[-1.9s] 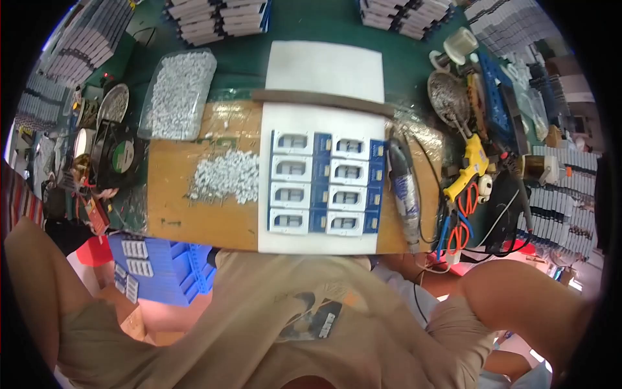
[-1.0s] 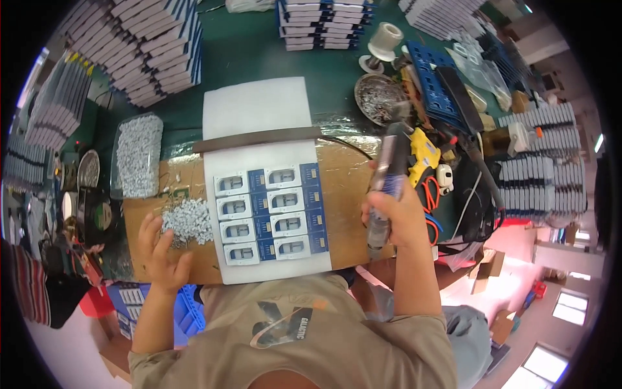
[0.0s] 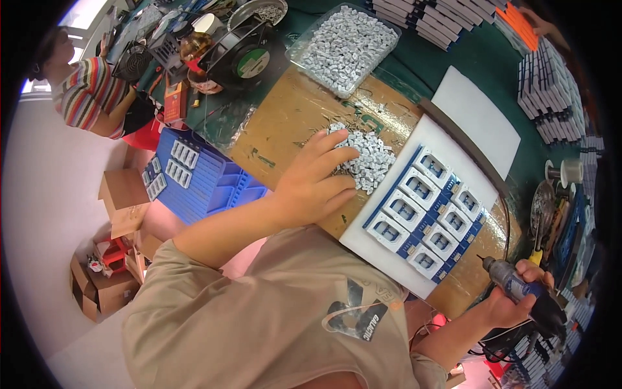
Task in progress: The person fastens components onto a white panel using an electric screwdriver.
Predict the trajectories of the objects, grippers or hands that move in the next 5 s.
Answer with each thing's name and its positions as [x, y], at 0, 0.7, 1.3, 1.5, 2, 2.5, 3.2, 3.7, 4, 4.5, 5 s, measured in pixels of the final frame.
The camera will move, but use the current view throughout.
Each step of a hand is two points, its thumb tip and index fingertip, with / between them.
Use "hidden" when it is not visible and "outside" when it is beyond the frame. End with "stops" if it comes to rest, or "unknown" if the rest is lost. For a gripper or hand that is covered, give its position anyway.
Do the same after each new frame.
blue and black electric screwdriver: [529, 296] [520, 286] [504, 293] [495, 305] [502, 294] [510, 292] [496, 241] [505, 252] [510, 259] [518, 272] [519, 295]
left hand: [349, 192]/[348, 185] [343, 186]/[346, 178] [354, 264]/[382, 226] [350, 253]/[374, 212] [353, 249]/[383, 210] [348, 250]/[376, 206] [374, 171]/[369, 128] [354, 186]/[354, 144] [364, 190]/[369, 157] [339, 182]/[338, 176] [339, 187]/[340, 180]
right hand: [531, 305]/[547, 273] [515, 300]/[538, 260] [510, 309]/[536, 267] [509, 323]/[535, 283] [512, 318]/[535, 278] [512, 317]/[535, 275] [503, 257]/[519, 257] [516, 270]/[529, 257] [513, 258]/[526, 255] [516, 297]/[538, 266] [521, 311]/[544, 273]

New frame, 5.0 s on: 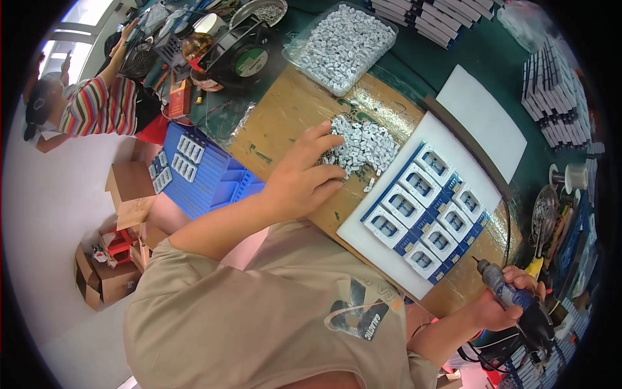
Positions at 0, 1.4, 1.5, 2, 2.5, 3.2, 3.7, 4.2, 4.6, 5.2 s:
left hand: [336, 183]/[336, 176] [339, 193]/[343, 183] [348, 191]/[351, 183] [340, 182]/[344, 174] [328, 187]/[330, 181] [347, 187]/[349, 182] [344, 185]/[362, 180] [347, 183]/[362, 182] [345, 186]/[362, 180] [352, 181]/[356, 179]

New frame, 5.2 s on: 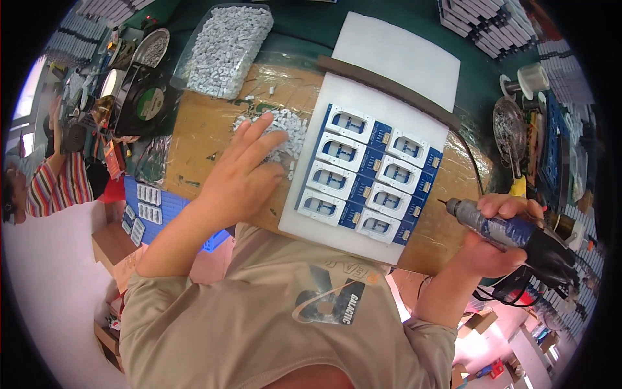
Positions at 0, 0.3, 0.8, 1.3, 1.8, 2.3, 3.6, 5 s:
blue and black electric screwdriver: [512, 234] [537, 214] [538, 170] [529, 159] [527, 160] [523, 145] [511, 214] [513, 222]
left hand: [273, 176]/[274, 173] [378, 154]/[380, 150] [421, 147]/[421, 142] [417, 144]/[423, 140] [417, 145]/[423, 140] [417, 144]/[421, 140] [412, 142]/[418, 133] [282, 182]/[291, 170]
right hand: [518, 272]/[531, 197] [547, 274]/[558, 180] [549, 236]/[540, 119] [547, 221]/[530, 111] [534, 217]/[523, 105] [517, 159]/[498, 100] [520, 244]/[524, 182] [522, 251]/[527, 189]

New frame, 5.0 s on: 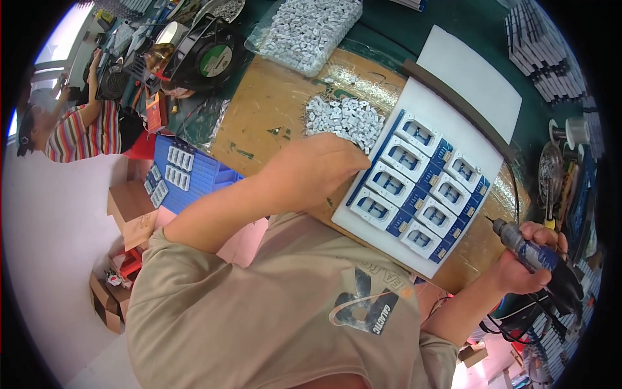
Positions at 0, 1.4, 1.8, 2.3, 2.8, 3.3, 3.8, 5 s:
blue and black electric screwdriver: [542, 260] [541, 259] [541, 261] [541, 257] [543, 256] [543, 256] [548, 252] [565, 193]
left hand: [349, 173]/[361, 163] [351, 175]/[353, 165] [343, 180]/[352, 175] [346, 165]/[353, 163] [346, 169]/[349, 168] [348, 166]/[354, 160] [352, 160]/[355, 154] [455, 161]/[454, 156]
right hand: [545, 288]/[559, 233] [545, 296]/[560, 232] [537, 290]/[557, 232] [538, 279]/[556, 223] [544, 277]/[558, 224] [545, 276]/[557, 225] [552, 270]/[561, 216] [568, 263]/[575, 142]

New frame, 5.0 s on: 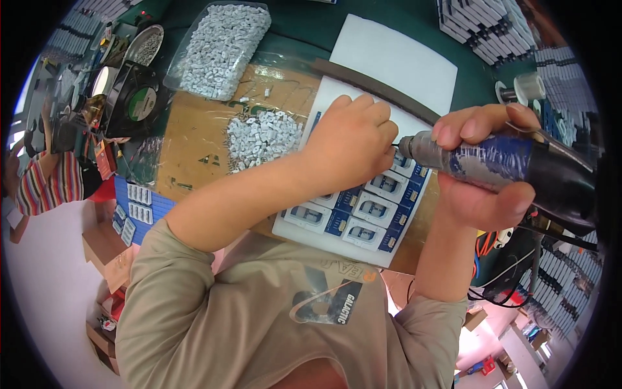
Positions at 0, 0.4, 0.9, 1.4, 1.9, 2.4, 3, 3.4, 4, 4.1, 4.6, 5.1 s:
blue and black electric screwdriver: [505, 163] [496, 151] [481, 141] [481, 131] [531, 187] [511, 215] stops
left hand: [385, 149]/[382, 144] [386, 149]/[384, 143] [387, 152]/[382, 143] [388, 146]/[382, 139] [366, 146]/[363, 131] [226, 178]/[225, 174] [236, 181]/[234, 178] [239, 173]/[233, 172] [240, 169]/[238, 164] stops
right hand: [522, 242]/[513, 102] [507, 229]/[495, 92] [470, 174]/[468, 83] [488, 158]/[465, 81] [562, 234]/[559, 147] [528, 230]/[532, 187] [524, 236]/[529, 189] [524, 235]/[528, 187] [515, 237]/[524, 185] [516, 238]/[524, 186] [522, 237]/[528, 188] [521, 242]/[528, 191]

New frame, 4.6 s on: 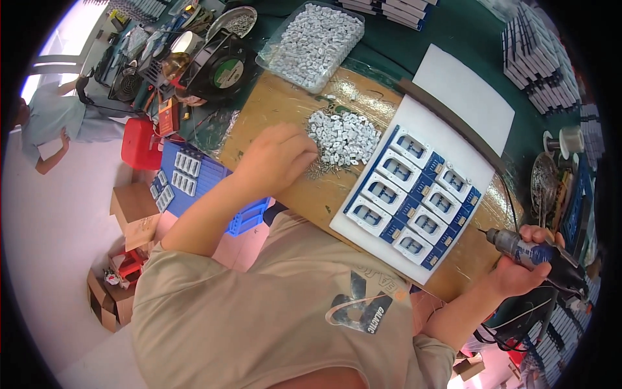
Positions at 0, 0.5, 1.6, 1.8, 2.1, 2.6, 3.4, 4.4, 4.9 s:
left hand: [310, 158]/[310, 153] [312, 159]/[313, 154] [310, 146]/[317, 141] [306, 148]/[313, 144] [329, 159]/[331, 151] [322, 158]/[318, 153] [308, 160]/[307, 154] [308, 163]/[306, 159] [309, 164]/[309, 160]
right hand: [545, 274]/[557, 233] [544, 279]/[557, 235] [530, 254]/[542, 221] [529, 253]/[540, 218] [539, 274]/[552, 235] unknown

